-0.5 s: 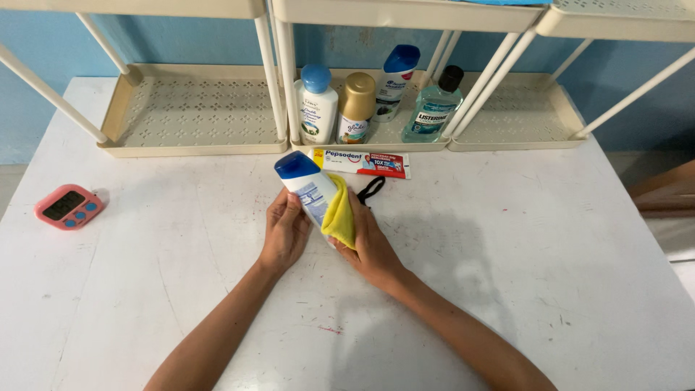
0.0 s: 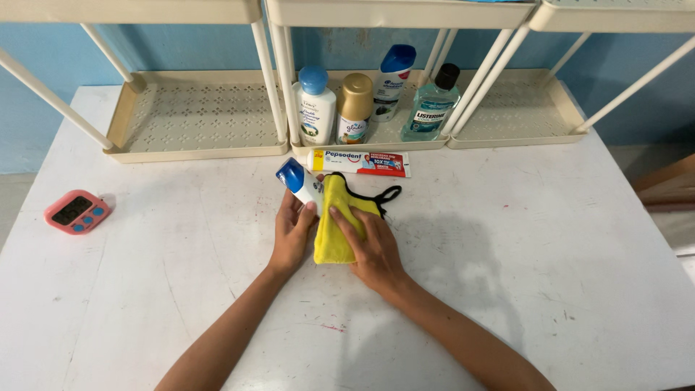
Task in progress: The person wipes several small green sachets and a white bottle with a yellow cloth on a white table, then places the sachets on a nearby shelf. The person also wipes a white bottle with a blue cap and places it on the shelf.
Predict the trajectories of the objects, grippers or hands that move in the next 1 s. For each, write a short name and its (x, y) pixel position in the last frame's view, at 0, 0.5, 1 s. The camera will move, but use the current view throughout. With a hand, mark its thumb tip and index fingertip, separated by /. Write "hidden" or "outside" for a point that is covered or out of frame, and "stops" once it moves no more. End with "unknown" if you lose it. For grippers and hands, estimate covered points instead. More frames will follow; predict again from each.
yellow cloth with black trim: (337, 220) (315, 201) (357, 209)
left hand: (313, 205)/(310, 182) (294, 199)/(312, 186) (334, 215)/(308, 185)
right hand: (345, 248)/(334, 210) (311, 230)/(315, 182) (351, 237)/(371, 194)

